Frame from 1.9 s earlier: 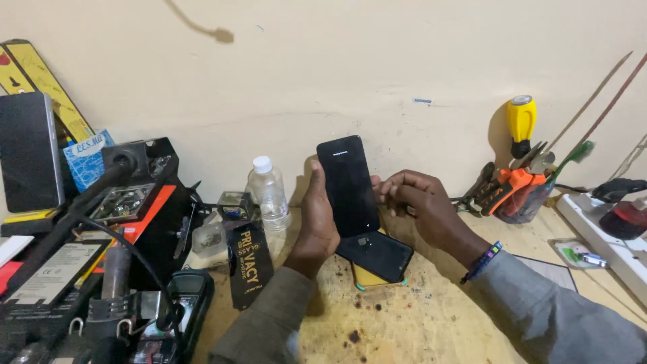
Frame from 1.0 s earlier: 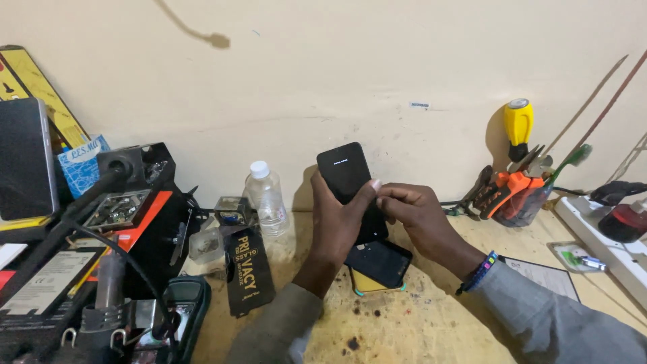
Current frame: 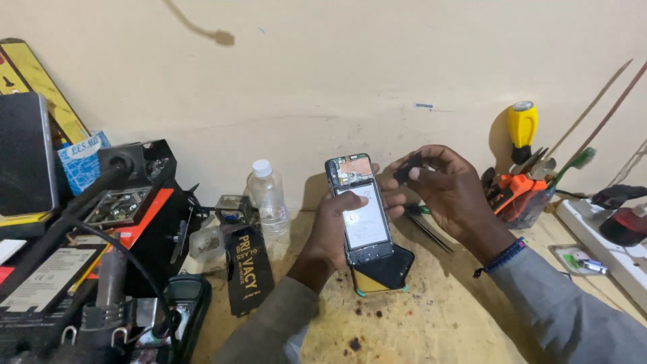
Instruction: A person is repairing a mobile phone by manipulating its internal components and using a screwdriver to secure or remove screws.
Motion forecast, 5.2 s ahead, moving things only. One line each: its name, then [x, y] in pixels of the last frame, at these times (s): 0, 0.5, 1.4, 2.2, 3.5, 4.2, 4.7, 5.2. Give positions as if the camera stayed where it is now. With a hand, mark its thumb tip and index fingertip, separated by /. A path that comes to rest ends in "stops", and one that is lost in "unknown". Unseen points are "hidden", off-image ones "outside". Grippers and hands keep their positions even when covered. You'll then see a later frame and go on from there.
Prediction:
small black motherboard cover: [407, 169] [400, 168] [404, 181] [369, 167] [360, 175] stops
left hand: [367, 205]/[382, 173] [381, 207]/[386, 172] [369, 188]/[376, 173] [370, 188]/[376, 186] [380, 203]/[377, 183] [384, 201]/[379, 179] [378, 197]/[375, 180] [370, 181]/[374, 180]
right hand: [410, 175]/[416, 155] [408, 169]/[414, 161] [411, 176]/[406, 156] [381, 180]/[377, 157] [377, 190]/[371, 168] [377, 190]/[371, 168] [374, 190]/[369, 171] [372, 193]/[369, 173]

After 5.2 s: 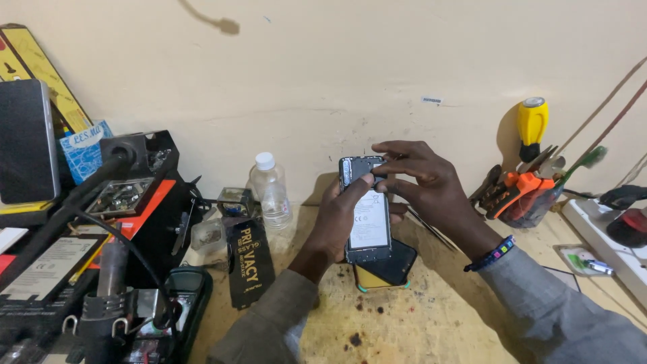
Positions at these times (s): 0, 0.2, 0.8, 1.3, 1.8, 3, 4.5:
left hand: [376, 176]/[380, 176] [376, 176]/[380, 177] [376, 175]/[380, 177] [381, 177]/[387, 180] [383, 175]/[387, 180] [384, 176]/[390, 177] [396, 193]/[393, 187]
right hand: [377, 189]/[375, 168] [377, 184]/[375, 162] [379, 186]/[375, 163] [383, 178]/[376, 163] [382, 175]/[377, 161] [386, 175]/[378, 165] [387, 171]/[378, 166]

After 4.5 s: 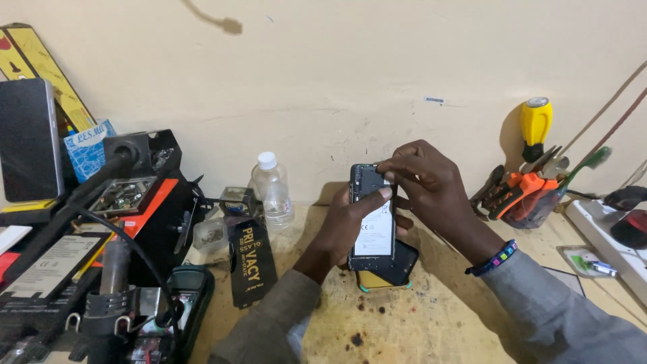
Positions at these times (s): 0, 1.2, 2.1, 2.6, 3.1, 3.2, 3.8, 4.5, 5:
left hand: [397, 193]/[395, 188] [380, 203]/[384, 190] [380, 209]/[386, 184] [381, 208]/[385, 185] [378, 208]/[384, 186] [383, 207]/[386, 185] [386, 200]/[386, 183] [383, 177]/[394, 184] [383, 177]/[389, 184]
right hand: [389, 171]/[380, 166] [388, 194]/[371, 168] [389, 193]/[371, 169] [392, 193]/[374, 167] [389, 192]/[375, 165] [388, 194]/[375, 167] [387, 193]/[371, 170] [390, 170]/[380, 165] [386, 177]/[381, 169]

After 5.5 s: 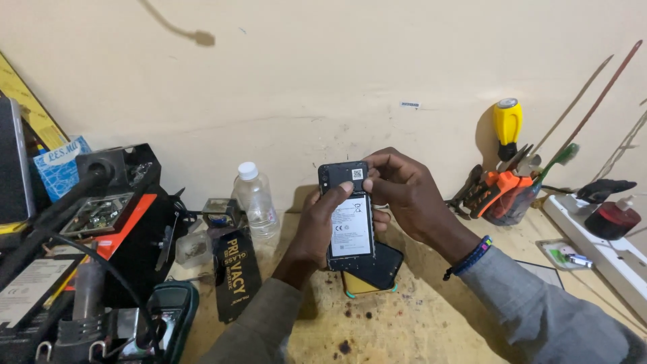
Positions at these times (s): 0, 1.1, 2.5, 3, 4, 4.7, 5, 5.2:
opened smartphone: [348, 215] [342, 209] [354, 208] [353, 208] [355, 208] [370, 218] [366, 214] [360, 205]
left hand: [356, 186]/[369, 192] [337, 172]/[359, 177] [330, 158]/[342, 149] [320, 160]/[343, 152] [325, 159]/[345, 153] [345, 172]/[353, 160] [341, 170]/[353, 160] [331, 166]/[345, 160]
right hand: [366, 183]/[362, 167] [362, 183]/[353, 169] [368, 170]/[343, 163] [377, 170]/[360, 171] [373, 167]/[349, 168] [377, 176]/[356, 179] [380, 175]/[361, 177] [374, 168]/[354, 168]

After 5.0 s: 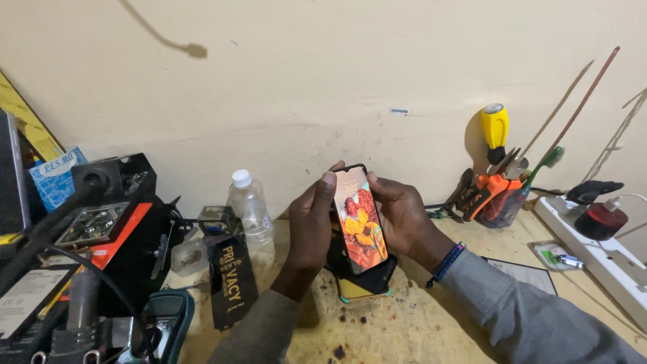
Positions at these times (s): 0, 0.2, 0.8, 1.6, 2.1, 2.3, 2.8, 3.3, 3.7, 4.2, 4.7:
opened smartphone: [360, 219] [354, 211] [341, 219] [340, 225] [344, 230] [345, 228] [343, 230] [327, 223] [315, 220] [312, 226] [313, 226]
small black motherboard cover: hidden hidden hidden [331, 186] [336, 190] [339, 188] [338, 191] [317, 183] [309, 180] [308, 189] [307, 189]
green precision screwdriver: [434, 213] [434, 213] [434, 213] [434, 213] [434, 213] [434, 213] [434, 213] [434, 213] [390, 220] [355, 212] [353, 205]
black phone back cover: [362, 271] [362, 271] [362, 271] [362, 271] [362, 271] [362, 271] [362, 271] [362, 271] [362, 271] [362, 271] [348, 273]
left hand: [333, 176]/[345, 166] [324, 172]/[338, 166] [333, 173]/[329, 160] [356, 181]/[353, 185] [357, 188]/[357, 192] [354, 190]/[354, 191] [361, 194]/[361, 192] [334, 186]/[333, 168] [325, 184]/[326, 164] [323, 190]/[328, 171] [322, 188]/[327, 171]
right hand: [374, 181]/[355, 182] [368, 173]/[348, 174] [351, 181]/[331, 181] [360, 175]/[353, 174] [358, 182]/[351, 171] [357, 187]/[350, 171] [357, 195]/[347, 175] [416, 200]/[406, 197] [407, 220]/[406, 207] [382, 185]/[380, 164] [367, 203]/[374, 170]

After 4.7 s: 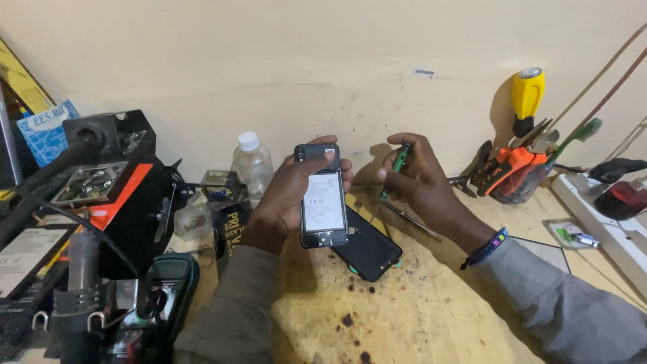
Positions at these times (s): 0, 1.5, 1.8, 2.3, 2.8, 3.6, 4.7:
opened smartphone: [321, 196] [340, 201] [338, 201] stops
small black motherboard cover: [316, 157] [334, 161] [331, 159] stops
green precision screwdriver: [395, 170] [421, 148] [435, 144] stops
left hand: [334, 157]/[339, 138] [356, 163]/[362, 157] [354, 163]/[358, 153] [350, 159]/[354, 153] stops
right hand: [380, 175]/[389, 140] [415, 145]/[426, 135] [416, 144]/[430, 133] [418, 144]/[434, 131] stops

